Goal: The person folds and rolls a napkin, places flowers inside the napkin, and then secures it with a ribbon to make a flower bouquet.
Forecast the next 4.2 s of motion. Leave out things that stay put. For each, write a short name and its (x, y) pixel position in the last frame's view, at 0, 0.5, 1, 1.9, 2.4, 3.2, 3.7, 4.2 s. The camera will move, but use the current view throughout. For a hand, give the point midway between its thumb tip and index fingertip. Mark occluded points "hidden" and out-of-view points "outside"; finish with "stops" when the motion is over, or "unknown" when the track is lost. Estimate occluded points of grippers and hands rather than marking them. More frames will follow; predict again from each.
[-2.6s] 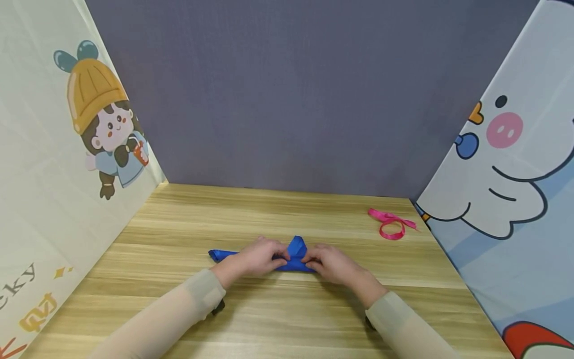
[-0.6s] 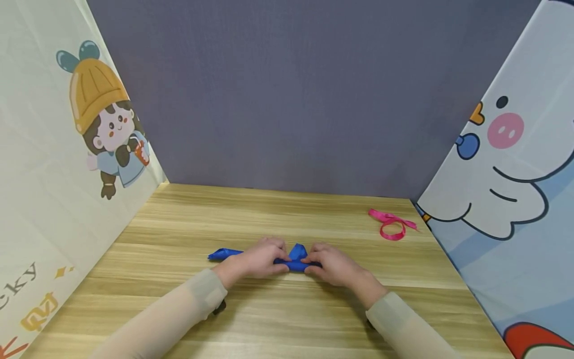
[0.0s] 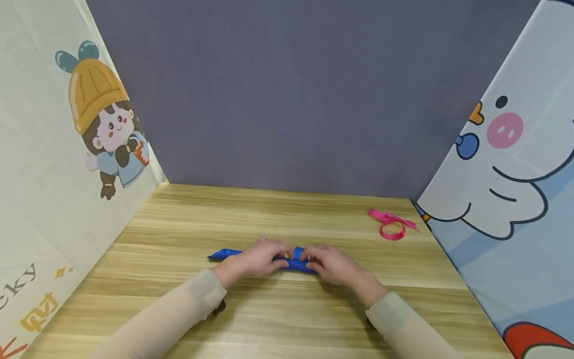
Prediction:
blue cloth napkin: (292, 264) (291, 266) (291, 266) (292, 264) (291, 265) (286, 261) (290, 258) (294, 250)

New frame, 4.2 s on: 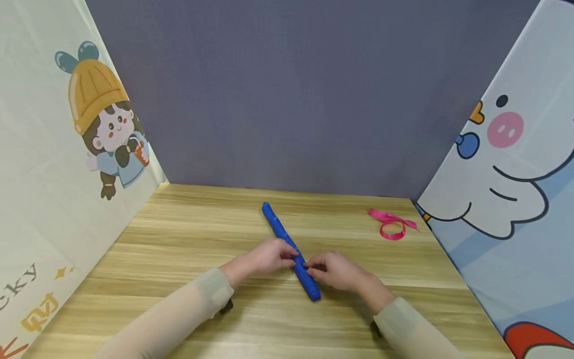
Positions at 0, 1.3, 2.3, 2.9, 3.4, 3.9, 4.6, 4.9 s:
pink ribbon: (392, 222) (392, 222) (392, 222) (392, 223) (391, 221) (373, 220) (339, 221) (330, 221)
left hand: (298, 263) (299, 275) (298, 276) (299, 277) (300, 278) (300, 277) (301, 270) (302, 220)
right hand: (308, 272) (307, 282) (375, 239) (399, 238) (395, 241) (379, 225) (342, 216) (331, 217)

